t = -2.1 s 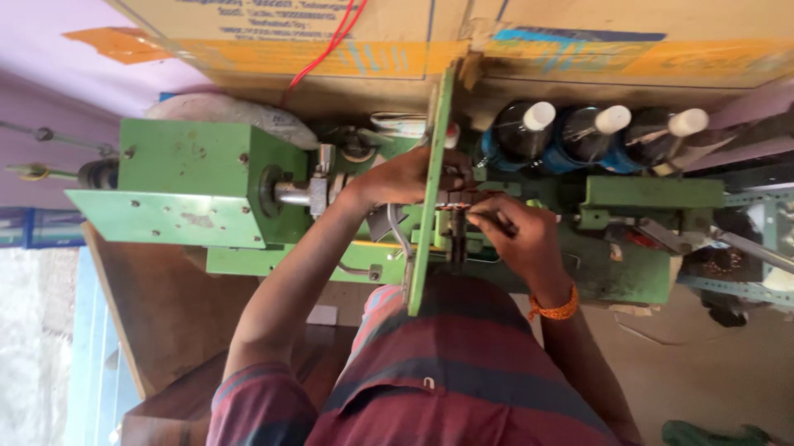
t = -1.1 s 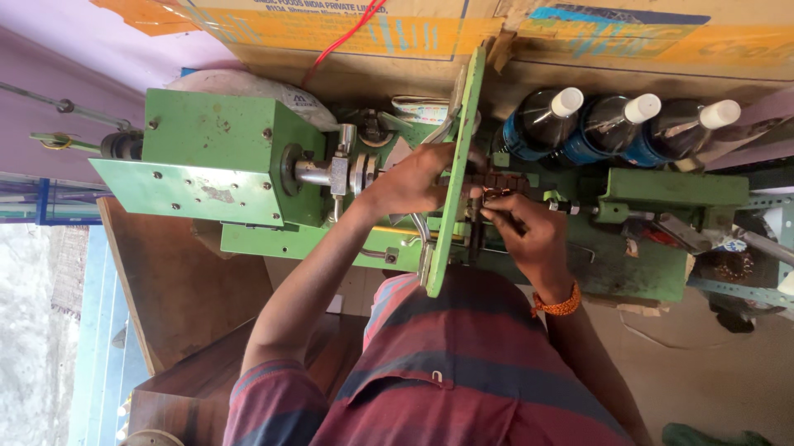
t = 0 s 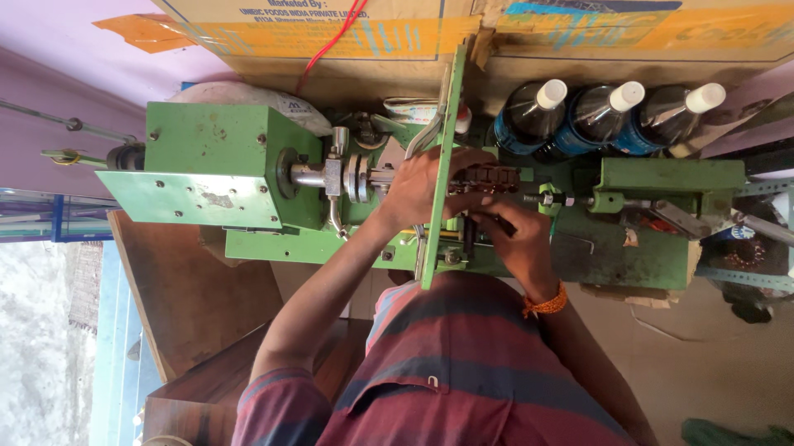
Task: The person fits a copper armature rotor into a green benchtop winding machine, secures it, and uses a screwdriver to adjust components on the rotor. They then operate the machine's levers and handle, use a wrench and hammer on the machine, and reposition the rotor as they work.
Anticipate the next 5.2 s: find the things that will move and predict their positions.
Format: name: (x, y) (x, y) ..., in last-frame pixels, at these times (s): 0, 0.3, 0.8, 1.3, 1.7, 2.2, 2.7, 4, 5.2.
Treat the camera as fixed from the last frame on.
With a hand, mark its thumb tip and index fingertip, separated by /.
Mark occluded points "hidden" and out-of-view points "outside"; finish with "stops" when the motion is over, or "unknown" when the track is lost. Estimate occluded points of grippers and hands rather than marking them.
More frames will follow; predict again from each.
copper-wound armature rotor: (485, 178) (483, 178) (482, 175) (459, 182) (451, 177) (438, 177) (446, 177) (462, 171) (446, 175)
left hand: (481, 203)/(485, 162) (482, 193)/(485, 159) (486, 196)/(476, 159) (446, 162)/(455, 150) (443, 162)/(455, 159) (447, 174)/(444, 158) (442, 171)/(448, 156) (460, 194)/(461, 157) (450, 156)/(458, 149)
right hand: (480, 217)/(480, 205) (520, 197)/(521, 192) (498, 144)/(503, 139) (478, 153)/(493, 143) (469, 167)/(483, 156) (471, 179)/(478, 169) (456, 214)/(451, 199) (480, 156)/(484, 146) (464, 159)/(482, 153)

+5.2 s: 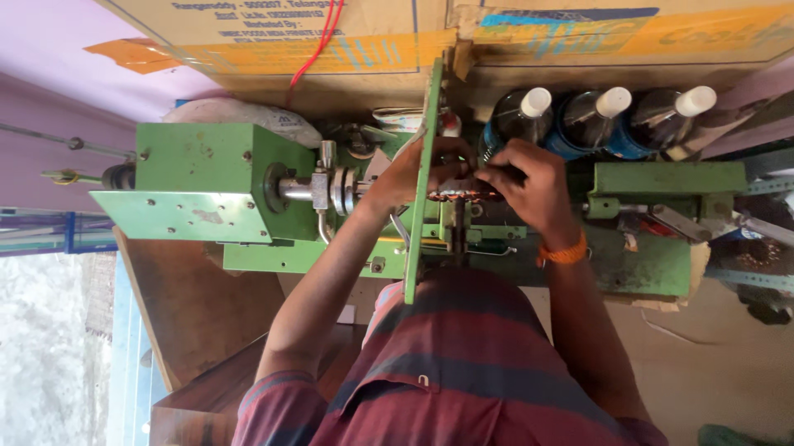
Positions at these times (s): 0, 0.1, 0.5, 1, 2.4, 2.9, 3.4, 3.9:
copper-wound armature rotor: (462, 188) (456, 187) (465, 189) (473, 188) (471, 189) (485, 244) (470, 271) (474, 201)
left hand: (465, 172)/(472, 164) (465, 181)/(464, 176) (474, 179)/(474, 168) (478, 203)/(479, 164) (466, 162)/(474, 148) (497, 228)/(498, 222) (471, 258)/(475, 227) (496, 179)/(492, 161)
right hand: (478, 174)/(495, 168) (480, 187)/(492, 177) (469, 220)/(475, 211) (485, 223)/(483, 209) (481, 154)/(492, 147) (515, 261)/(522, 251) (515, 317)/(515, 299) (669, 217)/(656, 188)

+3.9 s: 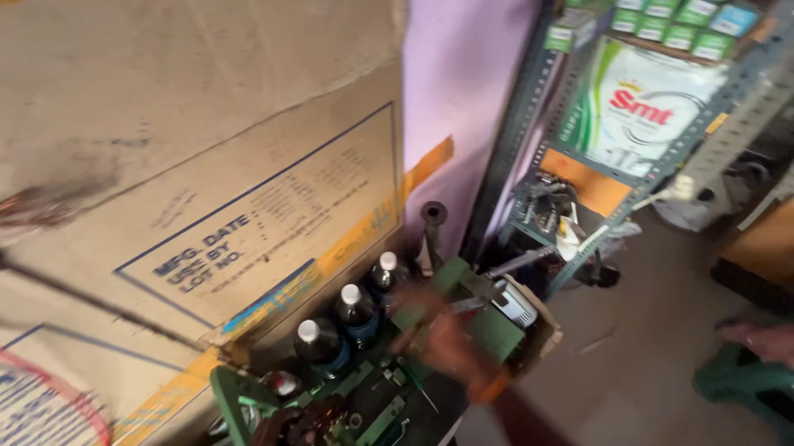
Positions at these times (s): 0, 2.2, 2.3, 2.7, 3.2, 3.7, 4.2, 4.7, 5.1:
copper-wound armature rotor: (316, 419) outside outside outside outside outside outside outside outside
left hand: (316, 387)/(306, 375) outside outside outside outside outside outside outside outside
right hand: (415, 321)/(396, 310) outside (268, 436)/(264, 438) outside outside outside (143, 434)/(148, 434) (92, 442)/(91, 435) (93, 436)/(99, 427)

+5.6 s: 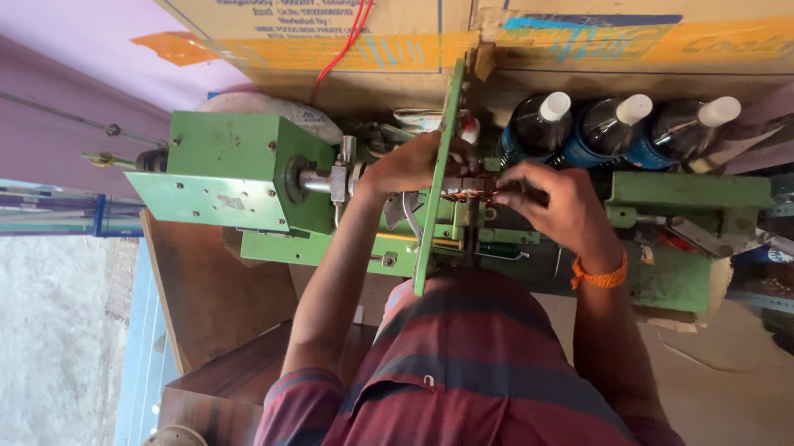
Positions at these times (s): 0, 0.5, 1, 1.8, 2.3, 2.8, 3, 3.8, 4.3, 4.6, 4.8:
copper-wound armature rotor: (470, 187) (484, 189) (490, 189) (492, 188) (482, 193) (474, 189) (477, 189) (489, 189) stops
left hand: (466, 175)/(472, 164) (483, 179)/(479, 173) (483, 206)/(488, 169) (497, 183)/(483, 151) (478, 176)/(480, 171) (476, 183)/(477, 180) (466, 180)/(474, 176) (481, 207)/(472, 174) (486, 203)/(472, 170) (492, 174)/(490, 159) (483, 181)/(486, 170)
right hand: (500, 199)/(507, 183) (472, 237)/(477, 228) (515, 227)/(516, 222) (505, 149)/(510, 143) (506, 173)/(512, 167) (481, 206)/(489, 196) (476, 211)/(480, 201) (531, 214)/(534, 205) (502, 157)/(508, 150) (500, 151)/(508, 142) (503, 165)/(510, 156)

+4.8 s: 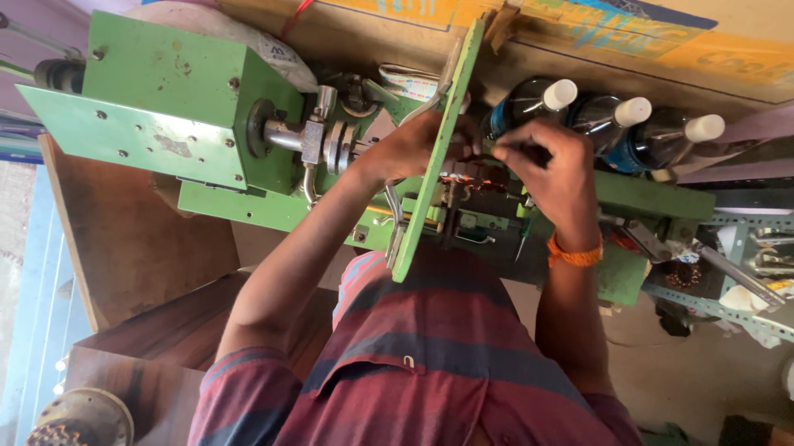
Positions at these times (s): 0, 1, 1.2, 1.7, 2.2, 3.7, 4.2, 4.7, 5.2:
left hand: (473, 163)/(477, 151) (476, 197)/(471, 157) (478, 195)/(478, 157) (481, 192)/(481, 156) (486, 162)/(483, 138) (479, 195)/(485, 163) (492, 155)/(485, 135) (484, 169)/(486, 154) (476, 157)/(480, 157)
right hand: (497, 150)/(507, 141) (474, 220)/(476, 212) (518, 206)/(519, 201) (514, 149)/(517, 148) (496, 137)/(510, 135) (507, 170)/(515, 170) (504, 143)/(510, 142) (488, 156)/(502, 155) (482, 195)/(491, 188)

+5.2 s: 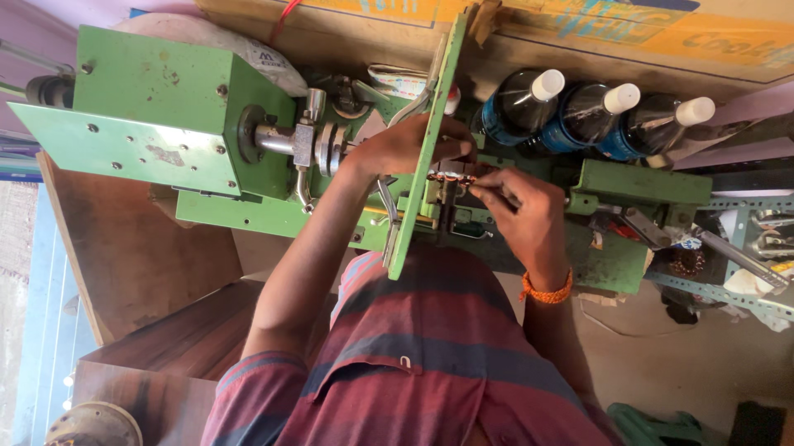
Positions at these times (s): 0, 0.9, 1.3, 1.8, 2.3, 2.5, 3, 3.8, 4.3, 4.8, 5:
left hand: (468, 150)/(473, 151) (463, 189)/(469, 158) (473, 206)/(492, 161) (462, 186)/(471, 150) (466, 181)/(472, 148) (477, 170)/(468, 131) (459, 142)/(466, 135) (458, 153)/(461, 146) (469, 181)/(472, 147) stops
right hand: (475, 188)/(484, 180) (466, 201)/(467, 192) (470, 209)/(473, 200) (510, 177)/(517, 176) (492, 142)/(497, 138) (482, 132)/(484, 127) (472, 139)/(485, 136) (457, 212)/(451, 194) (522, 205)/(514, 208) (509, 153)/(511, 156) (510, 134)/(515, 139)

